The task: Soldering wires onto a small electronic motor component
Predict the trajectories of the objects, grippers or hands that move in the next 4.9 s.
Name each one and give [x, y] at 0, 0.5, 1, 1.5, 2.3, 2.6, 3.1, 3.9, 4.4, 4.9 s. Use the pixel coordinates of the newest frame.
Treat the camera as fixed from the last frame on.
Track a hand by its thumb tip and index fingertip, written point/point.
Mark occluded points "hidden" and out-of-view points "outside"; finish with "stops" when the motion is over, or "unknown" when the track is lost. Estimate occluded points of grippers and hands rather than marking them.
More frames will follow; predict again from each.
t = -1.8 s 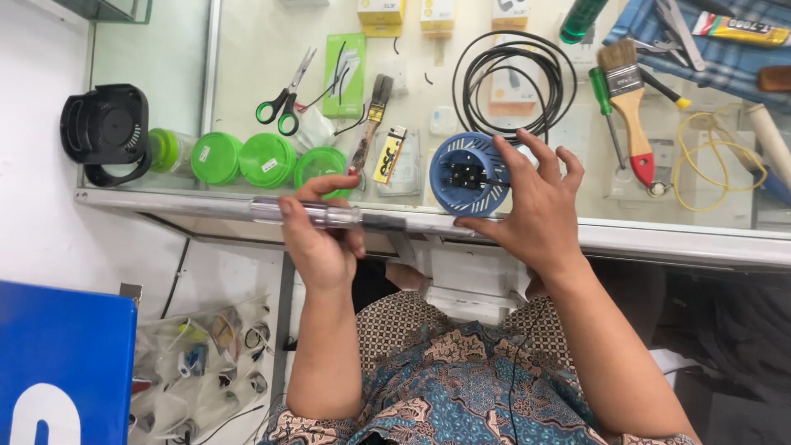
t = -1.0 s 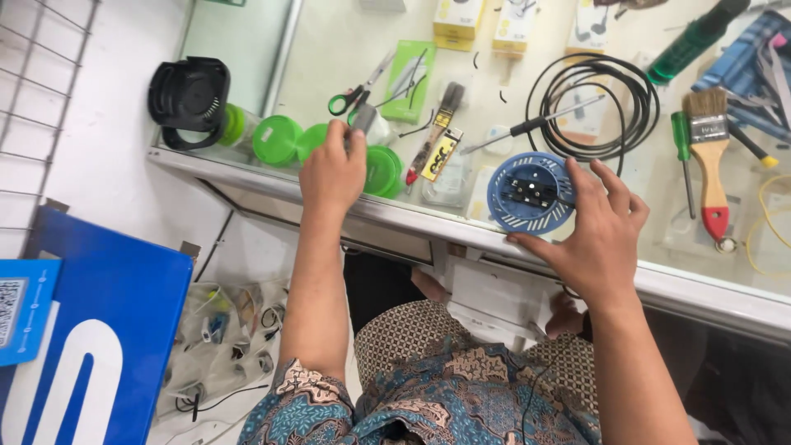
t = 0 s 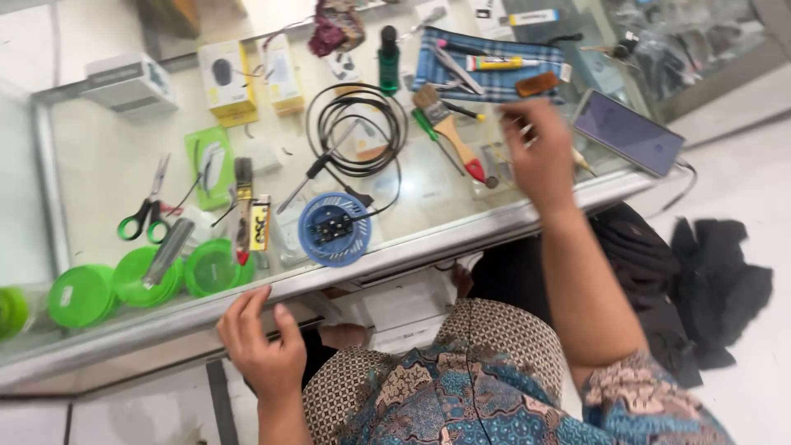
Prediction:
green-handled screwdriver: [433, 135] [433, 135] [425, 128] [418, 223] [280, 242] [272, 232] [276, 214] [269, 234] [275, 227] [276, 226]
left hand: [274, 305]/[266, 290] [321, 275]/[316, 259] [327, 259]/[312, 235] [327, 285]/[321, 250] [293, 225]/[296, 237] [288, 218]/[291, 231] [295, 205]/[295, 220] [287, 221]/[295, 230] [289, 219]/[296, 230] [293, 218]/[298, 229]
right hand: [509, 122]/[501, 114] [482, 167]/[478, 152] [445, 159]/[453, 153] [416, 220]/[406, 213] [332, 266]/[326, 225] [335, 264]/[326, 223] [334, 264]/[326, 223] [332, 264]/[325, 222] [331, 266]/[322, 225] [331, 266]/[330, 229]

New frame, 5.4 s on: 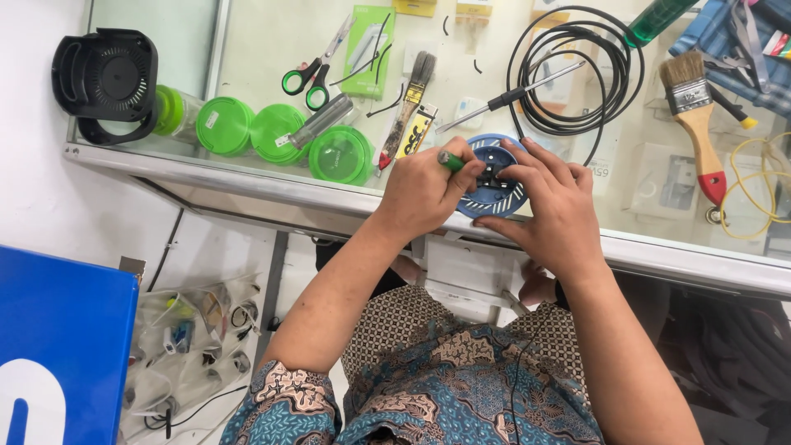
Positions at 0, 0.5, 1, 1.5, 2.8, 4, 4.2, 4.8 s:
green-handled screwdriver: [454, 163] [450, 172] [446, 169] [444, 165] [383, 182] [398, 150] stops
left hand: [482, 163]/[469, 174] [481, 171]/[470, 180] [472, 167]/[467, 175] [472, 163]/[467, 173] [402, 174]/[403, 157] [507, 226]/[460, 149] [502, 216]/[466, 154] [492, 216]/[464, 152]
right hand: [475, 217]/[501, 177] [474, 213]/[491, 174] [476, 216]/[509, 163] [476, 218]/[510, 163] [475, 221]/[519, 156] [519, 200]/[516, 186] [521, 200]/[519, 187] [531, 198]/[536, 179]

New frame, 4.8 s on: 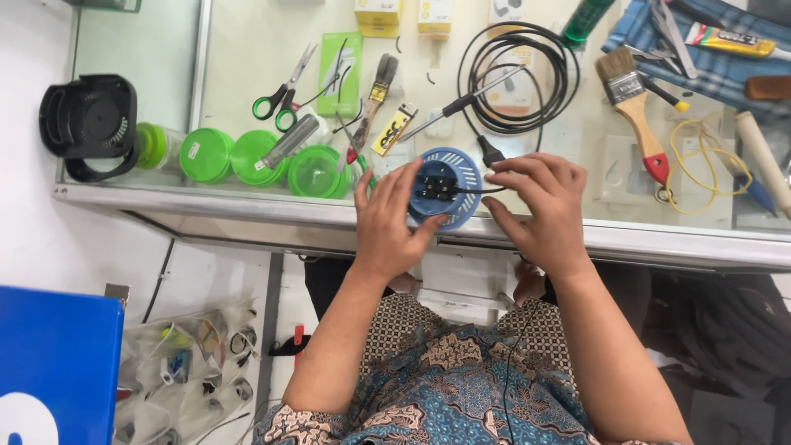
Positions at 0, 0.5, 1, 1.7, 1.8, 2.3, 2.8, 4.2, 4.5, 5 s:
blue and cream probe with yellow wire: [750, 185] [750, 185] [750, 185] [750, 185] [750, 185] [750, 185] [750, 185] [750, 185] [750, 185] [740, 171]
left hand: [453, 216]/[420, 159] [457, 214]/[420, 165] [463, 212]/[415, 160] [466, 212]/[447, 187] [465, 212]/[443, 189] [418, 203]/[405, 179] [386, 202]/[389, 189] [397, 171]/[390, 149] [403, 172]/[397, 151] [397, 166]/[392, 151]
right hand: [485, 195]/[486, 177] [523, 191]/[494, 170] [524, 193]/[500, 158] [491, 201]/[492, 167] [493, 200]/[494, 165] [540, 185]/[532, 163] [544, 192]/[535, 184] [630, 270]/[657, 253] outside [749, 193]/[763, 188]

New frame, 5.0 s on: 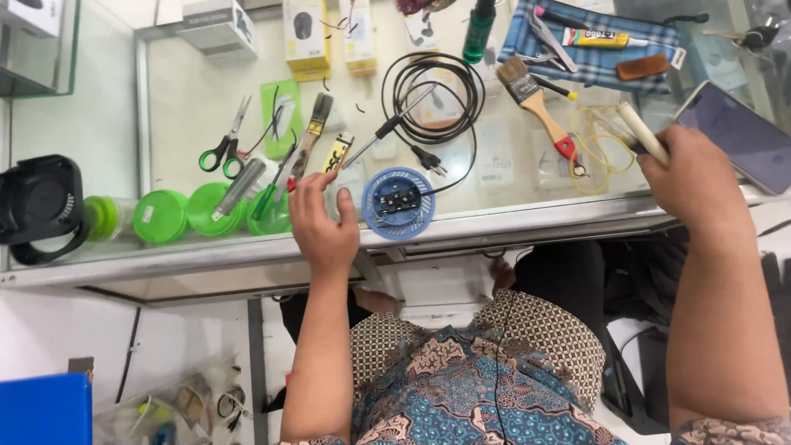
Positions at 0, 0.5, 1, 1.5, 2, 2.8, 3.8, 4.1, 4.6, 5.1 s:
long cream probe with yellow wire: [644, 133] [600, 110] [459, 179] [439, 214] [441, 231] [632, 226] [521, 151] [509, 133] [487, 131] [486, 139]
blue and cream probe with yellow wire: [632, 142] [573, 109] [441, 184] [415, 186] [393, 221] [274, 295] [320, 247] [317, 247] [322, 249] [326, 249]
left hand: [340, 190]/[334, 178] [376, 208]/[385, 192] [425, 212]/[420, 179] [449, 243]/[402, 196] [429, 237]/[438, 219] [276, 285]/[248, 263] [331, 213]/[334, 204] [332, 213]/[334, 203] [336, 215]/[340, 205] [339, 214]/[342, 206]
right hand: [644, 159]/[655, 152] [574, 142]/[582, 131] [442, 217]/[447, 200] [433, 233]/[435, 226] [427, 254]/[416, 245] [597, 184]/[618, 178] [470, 168]/[466, 154] [464, 154]/[458, 159] [445, 154]/[448, 167] [438, 170]/[443, 170]

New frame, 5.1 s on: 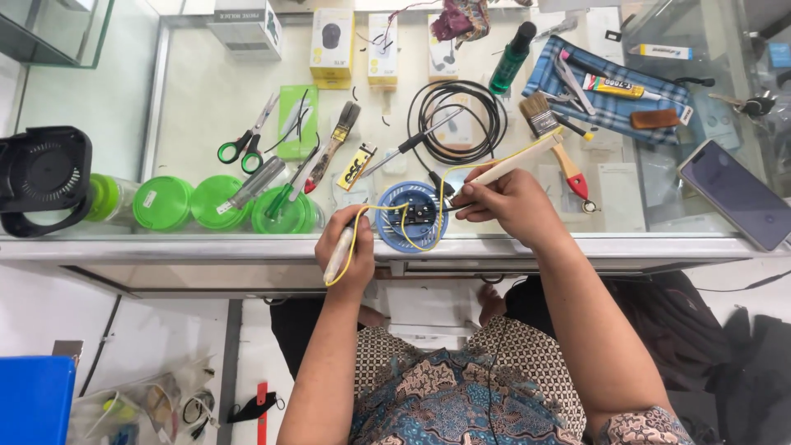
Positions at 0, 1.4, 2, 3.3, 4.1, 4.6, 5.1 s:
long cream probe with yellow wire: [509, 162] [510, 153] [514, 158] [522, 152] stops
blue and cream probe with yellow wire: [341, 250] [350, 245] [294, 228] [393, 171] [412, 184] stops
left hand: [359, 217]/[363, 209] [368, 217]/[371, 209] [337, 201]/[338, 197] [420, 186]/[408, 186] [434, 197]/[423, 188] [430, 191]/[422, 188] [428, 191]/[421, 185]
right hand: [461, 186]/[464, 186] [464, 177]/[462, 177] [476, 172]/[472, 177] [468, 169]/[471, 171] stops

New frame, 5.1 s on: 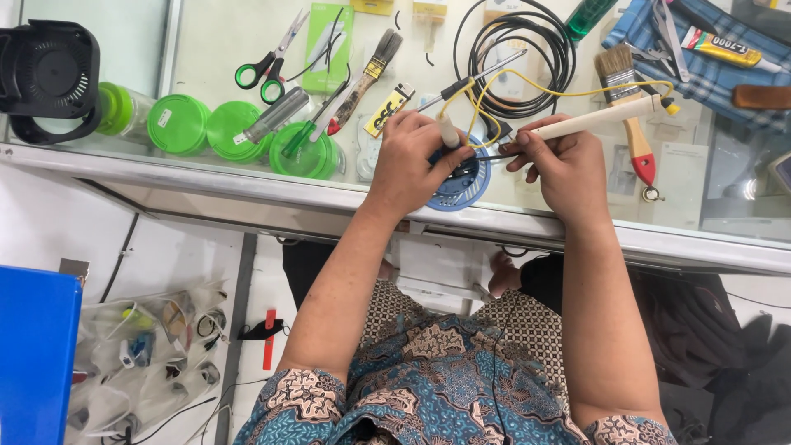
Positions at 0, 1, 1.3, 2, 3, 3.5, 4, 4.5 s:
round blue motor housing with black cord: [457, 174] [457, 174] [457, 174] [457, 174] [457, 174] [460, 190] [460, 190] [466, 200]
blue and cream probe with yellow wire: [447, 136] [434, 147] [437, 149] [432, 156] [430, 156] [441, 169] [451, 163] [446, 163]
left hand: [469, 150]/[462, 142] [455, 156]/[450, 155] [456, 157]/[450, 157] [453, 176]/[442, 169] [450, 171]/[437, 172] [469, 193]/[457, 187] [475, 185]/[460, 183] [474, 187]/[462, 183]

